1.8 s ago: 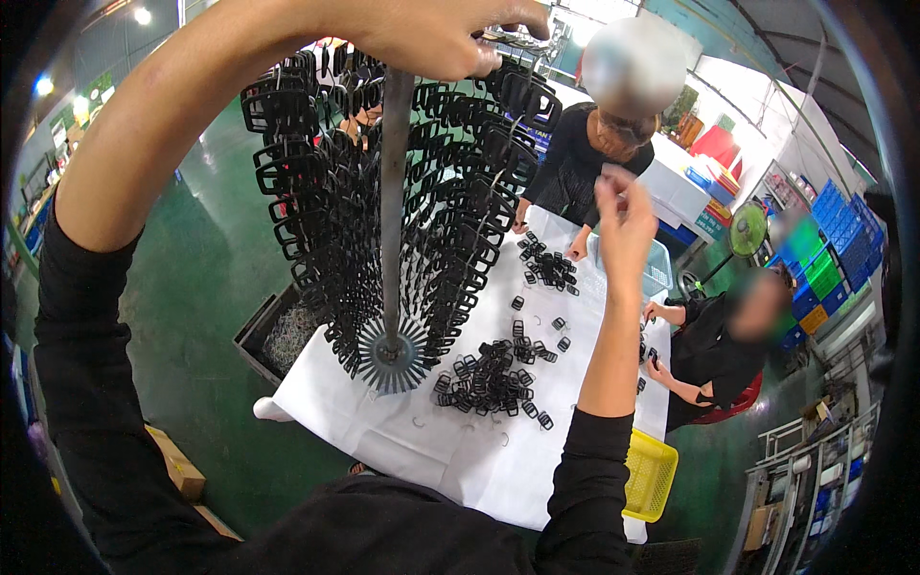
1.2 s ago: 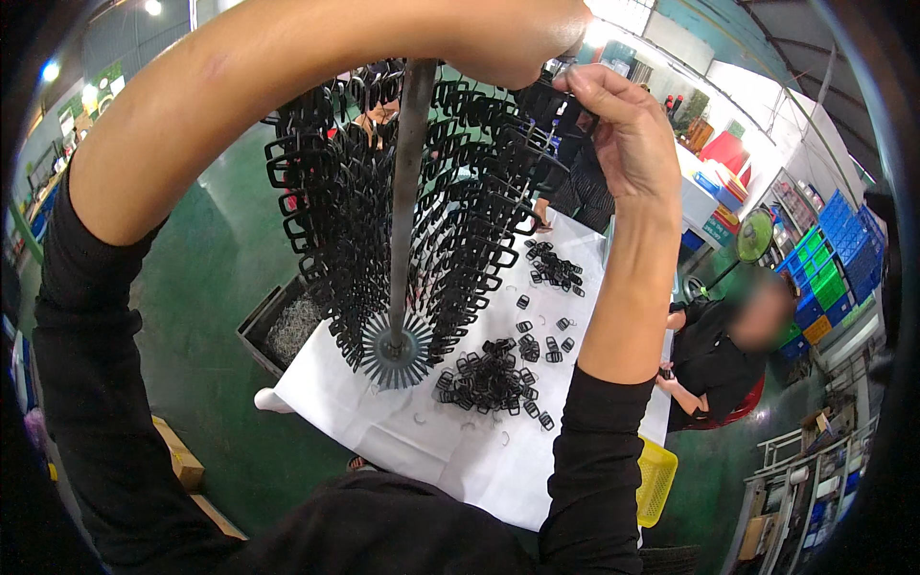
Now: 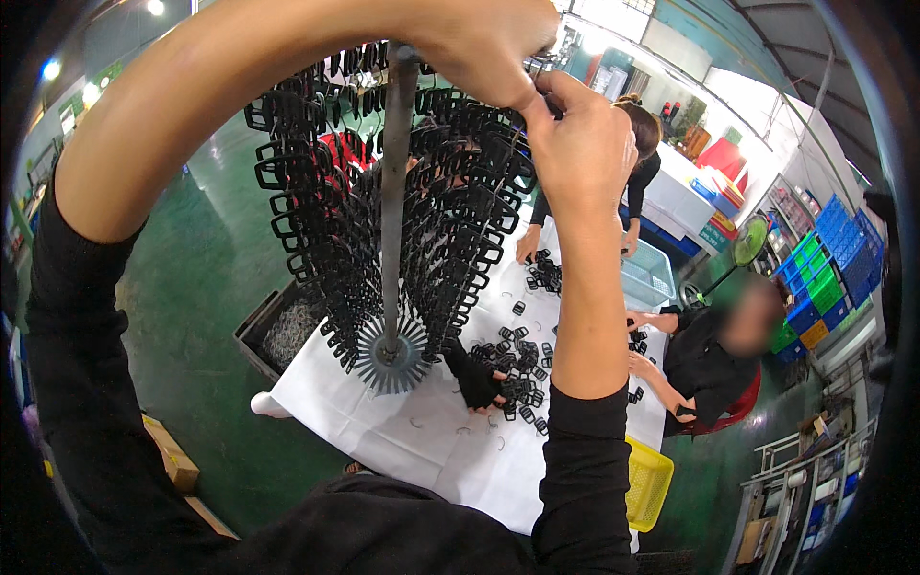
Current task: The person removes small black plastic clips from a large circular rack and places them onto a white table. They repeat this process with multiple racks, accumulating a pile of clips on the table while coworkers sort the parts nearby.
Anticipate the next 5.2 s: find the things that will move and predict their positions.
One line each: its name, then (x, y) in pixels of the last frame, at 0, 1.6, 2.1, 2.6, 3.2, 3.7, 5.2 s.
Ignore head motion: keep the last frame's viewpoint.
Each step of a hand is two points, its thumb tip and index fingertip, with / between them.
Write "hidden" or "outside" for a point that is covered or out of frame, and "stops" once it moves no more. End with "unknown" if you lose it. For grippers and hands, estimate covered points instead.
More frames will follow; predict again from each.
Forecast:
circular metal rack with central pole: (392, 216) (386, 219) (386, 246) (386, 271) (385, 229) (381, 228) (382, 244)
string of black plastic clips: hidden (479, 250) (483, 274) (528, 343) hidden hidden hidden
left hand: (495, 82)/(469, 65) (475, 73)/(471, 65) unknown
right hand: (512, 89)/(528, 89) (505, 87)/(524, 94) (553, 93)/(549, 105) (563, 282)/(573, 277) (506, 86)/(526, 89) (525, 88)/(527, 86) (494, 98)/(520, 102)

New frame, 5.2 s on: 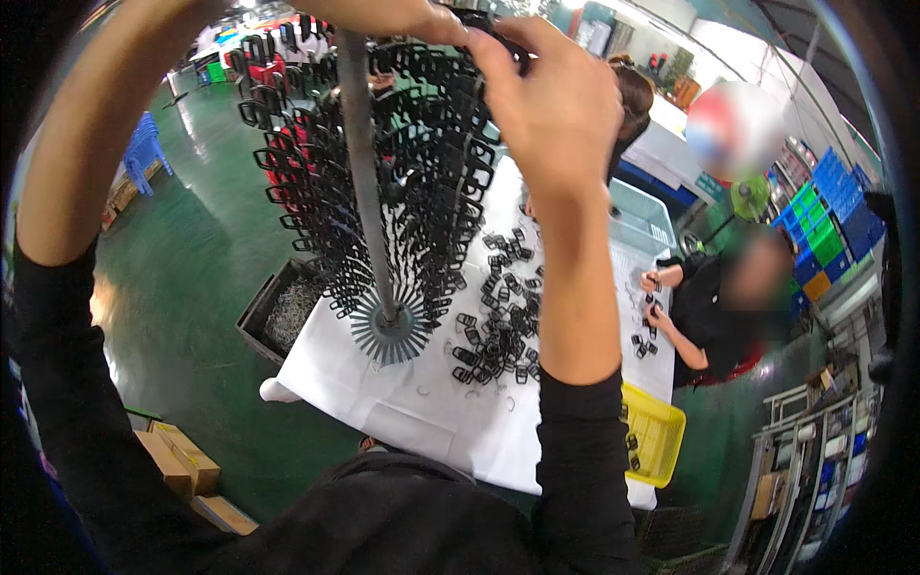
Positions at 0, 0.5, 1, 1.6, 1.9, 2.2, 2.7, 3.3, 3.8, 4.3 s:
circular metal rack with central pole: (364, 194) hidden hidden (340, 190) (344, 192) (337, 199) (337, 199) (340, 196) (329, 211) (342, 208)
string of black plastic clips: (467, 208) (479, 242) (538, 320) hidden hidden hidden hidden hidden hidden hidden
string of black plastic clips: hidden hidden hidden (456, 203) (460, 207) (521, 233) hidden hidden hidden hidden
string of black plastic clips: hidden hidden hidden hidden hidden hidden (448, 197) (462, 206) (536, 281) hidden
right hand: (475, 34)/(504, 38) (516, 18)/(498, 21) (565, 265)/(574, 266) (451, 35)/(481, 36) (475, 29)/(483, 34) (598, 120)/(593, 127) (563, 176)/(576, 167) (502, 49)/(502, 61) (558, 218)/(570, 223) (475, 60)/(506, 57)

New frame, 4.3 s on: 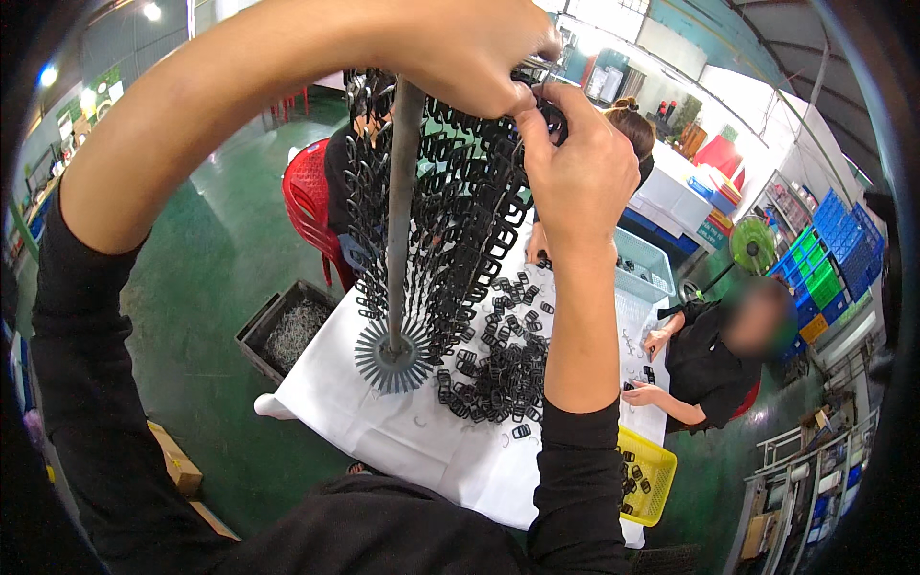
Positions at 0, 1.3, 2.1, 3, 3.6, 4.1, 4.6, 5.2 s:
circular metal rack with central pole: (400, 216) (381, 231) (374, 229) (368, 222) (367, 222) (366, 223) (389, 208) (391, 202)
string of black plastic clips: hidden (475, 246) (496, 259) hidden hidden hidden hidden hidden
string of black plastic clips: hidden hidden hidden (465, 239) (462, 278) hidden hidden hidden
string of black plastic clips: hidden hidden hidden hidden hidden hidden (486, 238) (551, 267)
left hand: (525, 96)/(506, 70) (484, 85)/(510, 62) (458, 62)/(469, 60) (484, 85)/(452, 58) unknown
right hand: (519, 102)/(544, 102) (551, 137)/(567, 127) (567, 124)/(562, 118) (471, 81)/(504, 65) (532, 76)/(521, 92) (555, 220)/(566, 214) (504, 85)/(523, 99) (599, 179)/(592, 182)

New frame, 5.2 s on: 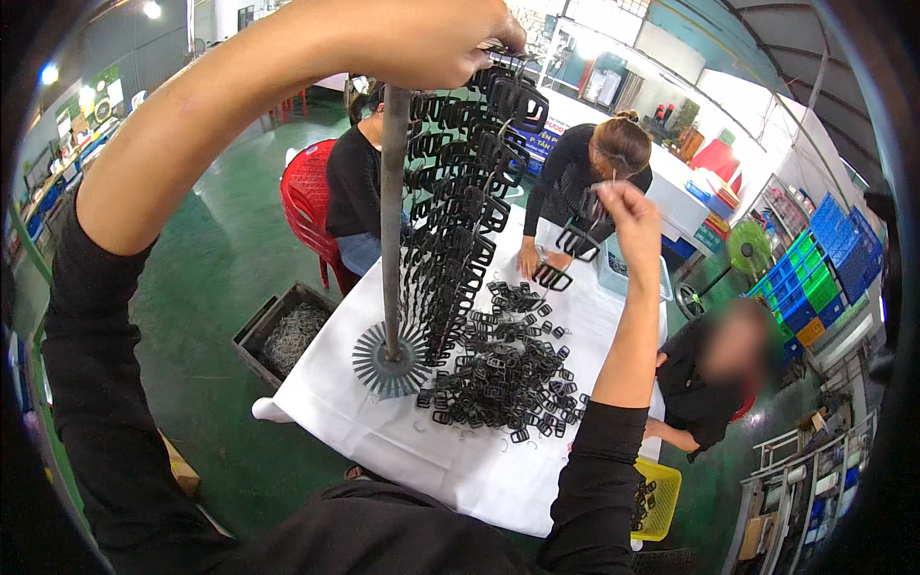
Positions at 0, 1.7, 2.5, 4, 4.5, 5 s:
circular metal rack with central pole: (391, 223) hidden (378, 227) (369, 223) hidden hidden
string of black plastic clips: hidden hidden hidden (467, 239) (500, 252) (534, 334)
right hand: (600, 189)/(593, 192) (537, 262)/(544, 262) (500, 71)/(502, 75) (483, 75)/(490, 77) (575, 82)/(561, 75) (578, 276)/(582, 274)

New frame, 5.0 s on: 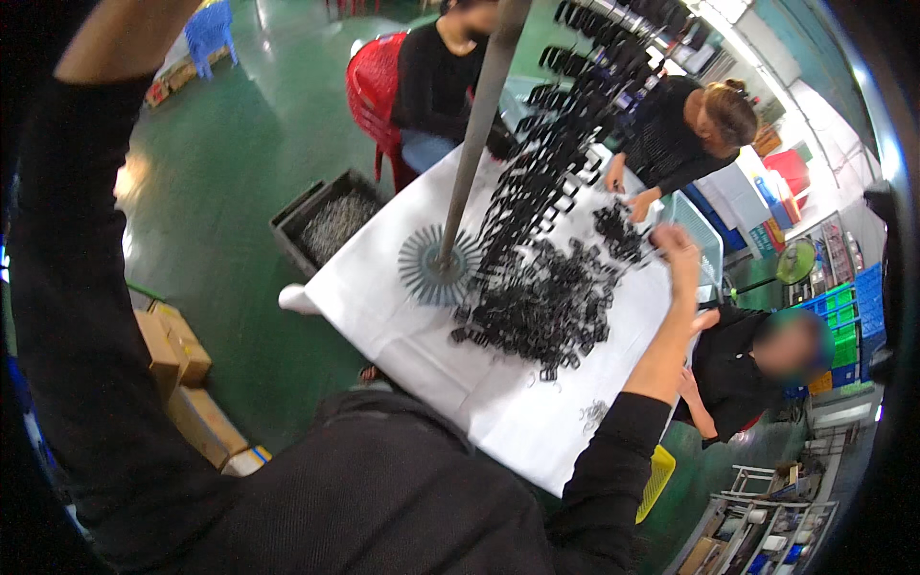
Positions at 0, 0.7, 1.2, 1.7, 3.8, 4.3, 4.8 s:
circular metal rack with central pole: hidden (509, 102) (503, 89) (517, 73) (498, 120) (524, 93) (501, 87)
string of black plastic clips: hidden (593, 168) (624, 248) hidden hidden hidden hidden
string of black plastic clips: hidden hidden hidden hidden hidden (594, 160) (609, 187)
right hand: (656, 229)/(658, 228) (667, 11)/(677, 22) (698, 197)/(694, 205) (678, 32)/(696, 33) (616, 189)/(624, 190) (646, 9)/(663, 20) (716, 86)/(709, 84)

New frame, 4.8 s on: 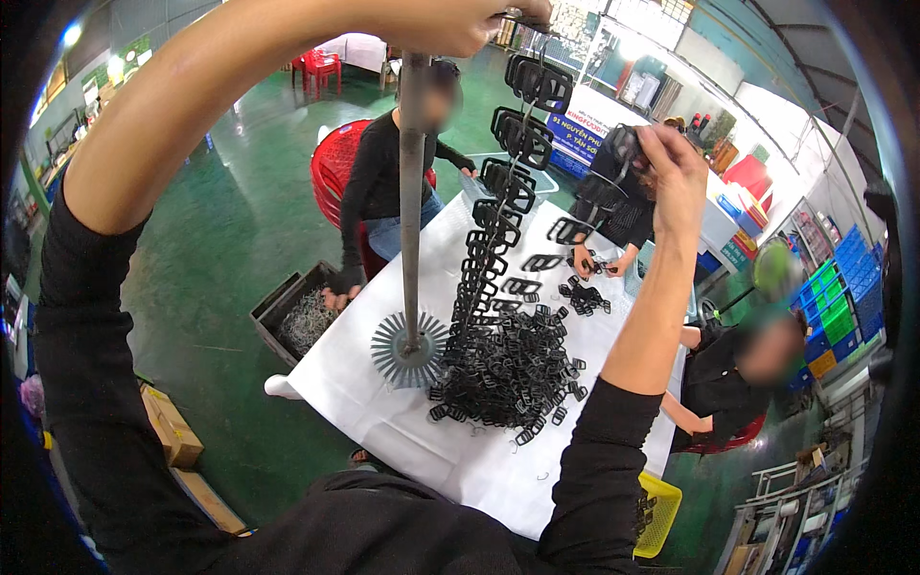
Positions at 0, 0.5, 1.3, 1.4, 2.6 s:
string of black plastic clips: hidden (497, 233) (591, 269) (593, 277) hidden
string of black plastic clips: hidden hidden (499, 237) (500, 238) (563, 272)
string of black plastic clips: hidden hidden (483, 231) (484, 232) (489, 250)
left hand: (491, 41)/(537, 26) (506, 65)/(519, 25) (496, 32)/(552, 28) (496, 33)/(555, 30) (485, 27)/(543, 24)
right hand: (636, 133)/(631, 132) (606, 202)/(617, 196) (661, 192)/(654, 190) (656, 206)/(651, 206) (652, 151)/(646, 153)

